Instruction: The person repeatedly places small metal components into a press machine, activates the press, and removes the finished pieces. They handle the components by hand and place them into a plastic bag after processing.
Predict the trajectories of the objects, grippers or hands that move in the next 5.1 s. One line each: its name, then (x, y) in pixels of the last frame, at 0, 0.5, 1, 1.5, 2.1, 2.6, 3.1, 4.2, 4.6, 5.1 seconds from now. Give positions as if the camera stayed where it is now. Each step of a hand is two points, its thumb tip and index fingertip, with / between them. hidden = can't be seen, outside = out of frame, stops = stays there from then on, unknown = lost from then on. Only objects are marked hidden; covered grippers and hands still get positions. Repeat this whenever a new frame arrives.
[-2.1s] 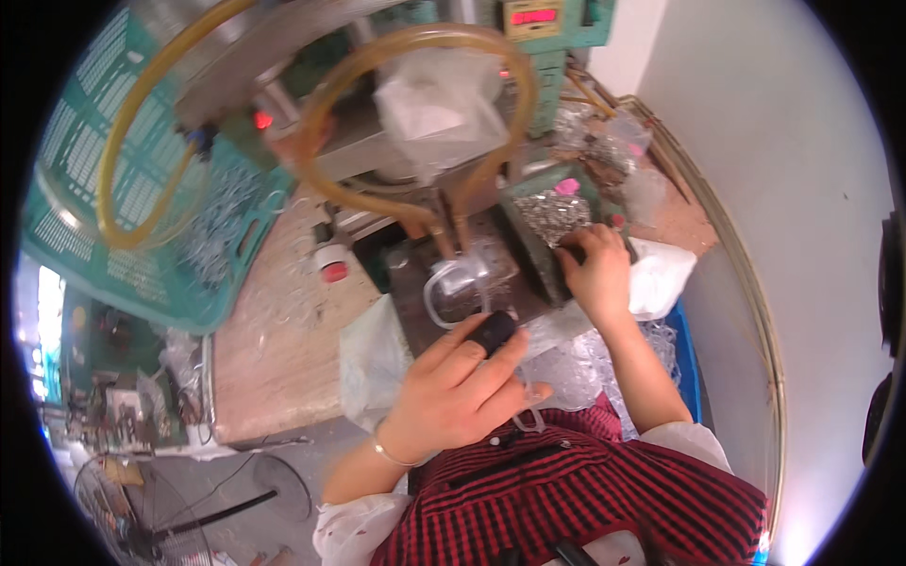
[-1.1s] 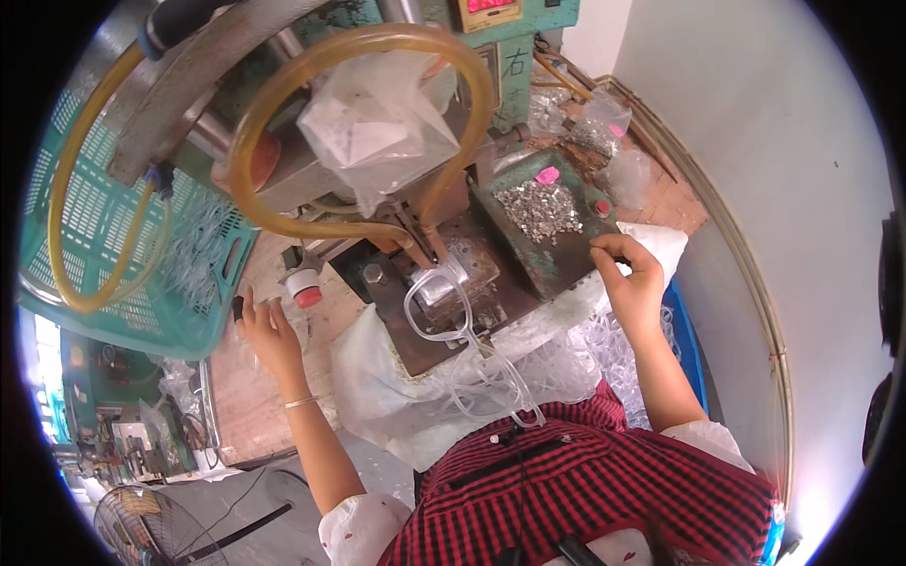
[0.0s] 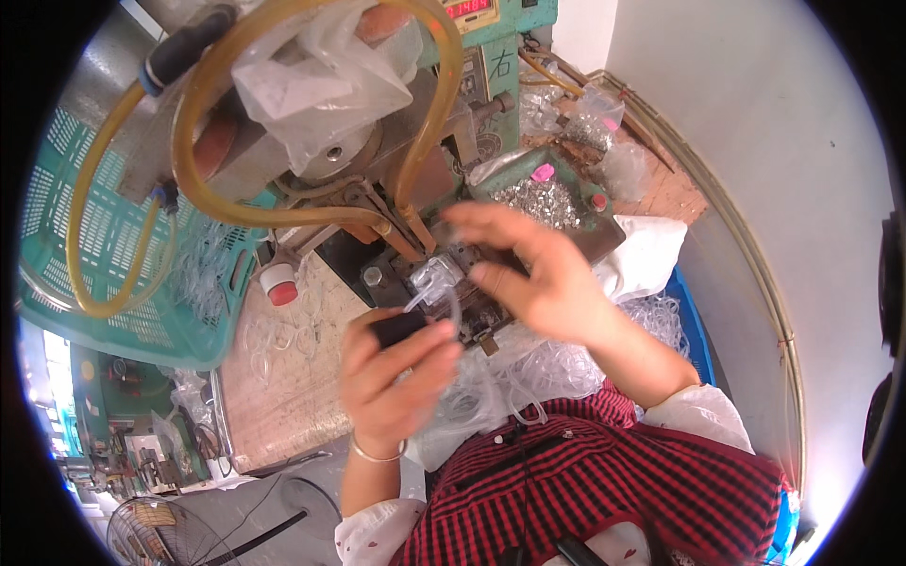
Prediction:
clear plastic eyeglass frame: (453, 347) (466, 345) (478, 337) (478, 337) (478, 337) hidden hidden hidden hidden hidden
clear plastic eyeglass frame: hidden hidden hidden (283, 302) (278, 326) (478, 341) (472, 345) (472, 337) (472, 337) hidden
clear plastic eyeglass frame: hidden hidden hidden hidden hidden hidden hidden hidden (305, 328) (440, 349)
small metal hinge: hidden hidden (562, 218) (597, 241) (443, 247) hidden hidden hidden hidden hidden
small metal hinge: hidden hidden hidden hidden hidden hidden hidden (502, 242) (446, 246) hidden
left hand: (451, 355)/(447, 350) (478, 355)/(477, 338) (252, 333)/(242, 312) (287, 313)/(281, 299) (275, 348)/(277, 321) (472, 350)/(488, 339) (478, 368)/(479, 347) (281, 305)/(282, 308) (302, 333)/(308, 322) (439, 353)/(439, 349)
right hand: (491, 262)/(476, 199) (561, 242)/(566, 236) (571, 227)/(572, 216) (601, 250)/(600, 242) (445, 259)/(451, 207) (550, 201)/(549, 167) (551, 238)/(553, 234) (523, 247)/(513, 238) (449, 256)/(457, 207) (488, 256)/(468, 208)

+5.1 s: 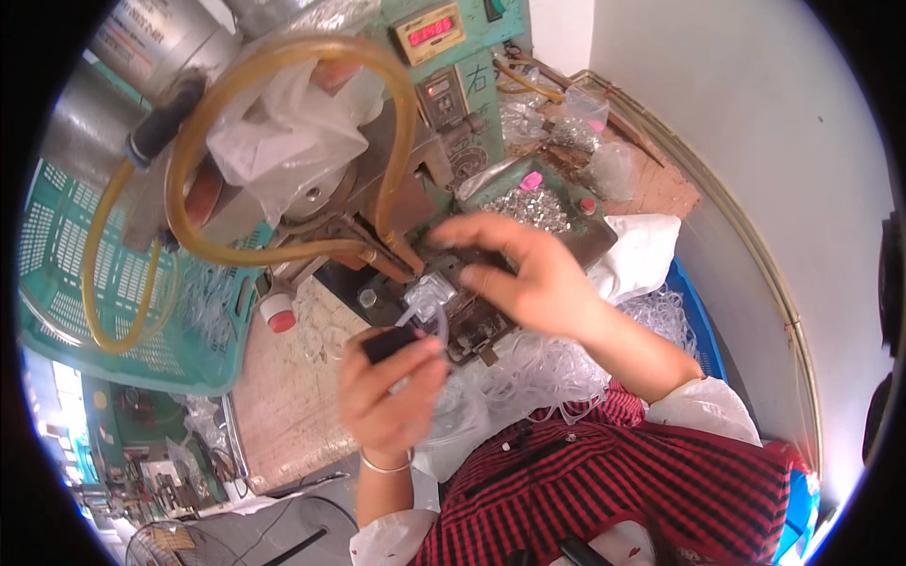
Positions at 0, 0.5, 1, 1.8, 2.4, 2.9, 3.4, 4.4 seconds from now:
clear plastic eyeglass frame: (439, 361) (465, 353) (469, 347) (469, 347) hidden hidden hidden hidden
clear plastic eyeglass frame: hidden hidden hidden (303, 309) (337, 449) (473, 347) stops
small metal hinge: hidden hidden (536, 217) (450, 242) hidden hidden hidden hidden
small metal hinge: hidden hidden hidden hidden hidden hidden (550, 223) (446, 255)
left hand: (438, 365)/(436, 361) (476, 366)/(474, 355) (280, 330)/(267, 328) (305, 323)/(307, 320) (350, 457)/(342, 443) (470, 357)/(476, 352) (235, 417)/(221, 404) (320, 326)/(328, 321)
right hand: (480, 268)/(457, 223) (564, 241)/(569, 237) (542, 224)/(541, 216) (461, 254)/(461, 231) (451, 294)/(438, 240) (555, 240)/(556, 231) (551, 230)/(550, 222) (450, 267)/(449, 222)

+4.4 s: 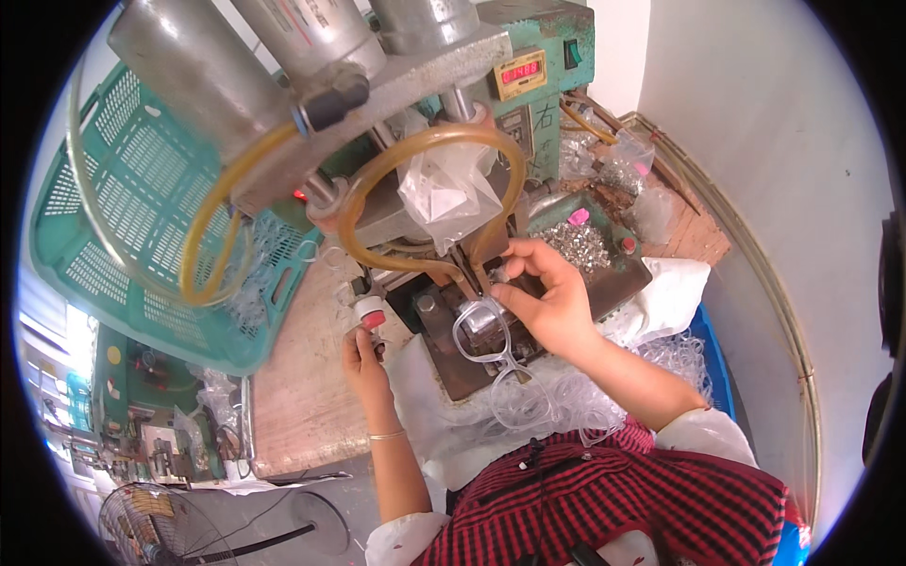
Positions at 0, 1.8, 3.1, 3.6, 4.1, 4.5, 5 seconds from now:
clear plastic eyeglass frame: hidden (331, 356) (493, 373) (496, 372) stops
clear plastic eyeglass frame: hidden hidden hidden hidden hidden (335, 332) (373, 359)
small metal hinge: hidden hidden hidden hidden hidden (614, 283) (489, 277)
left hand: (356, 331)/(365, 329) (349, 370)/(349, 336) (506, 376)/(511, 372) (509, 390)/(505, 375) (325, 289)/(325, 262) (337, 337)/(335, 329) (346, 344)/(360, 341)
right hand: (496, 290)/(500, 249) (575, 252)/(574, 243) (532, 281)/(527, 231) (530, 284)/(528, 275) (544, 255)/(544, 241) (620, 289)/(620, 281) (491, 291)/(497, 247)

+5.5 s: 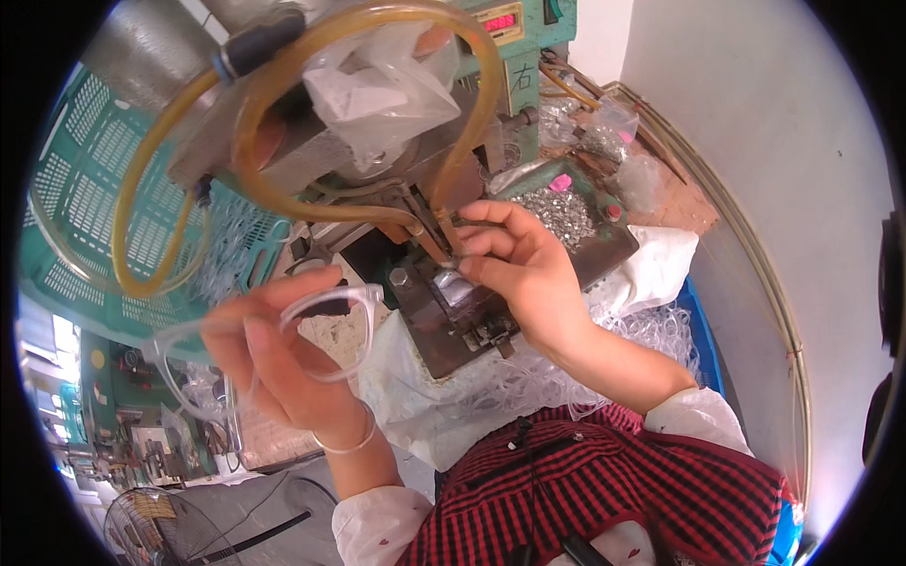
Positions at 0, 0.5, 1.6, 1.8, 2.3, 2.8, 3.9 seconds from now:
clear plastic eyeglass frame: (266, 333) (489, 341) (492, 334) (492, 334) (492, 334) hidden hidden
clear plastic eyeglass frame: hidden hidden hidden hidden (318, 301) (453, 387) (462, 317)
small metal hinge: hidden hidden (613, 236) (621, 245) (472, 250) hidden hidden
left hand: (250, 325)/(271, 309) (489, 313)/(499, 332) (301, 243)/(299, 230) (312, 266)/(312, 259) (327, 305)/(317, 294) (435, 350)/(475, 394) (541, 402)/(509, 370)
right hand: (461, 273)/(460, 217) (599, 217)/(601, 194) (617, 246)/(619, 238) (627, 253)/(629, 245) (471, 262)/(476, 220) (490, 276)/(478, 214) (596, 241)/(596, 233)

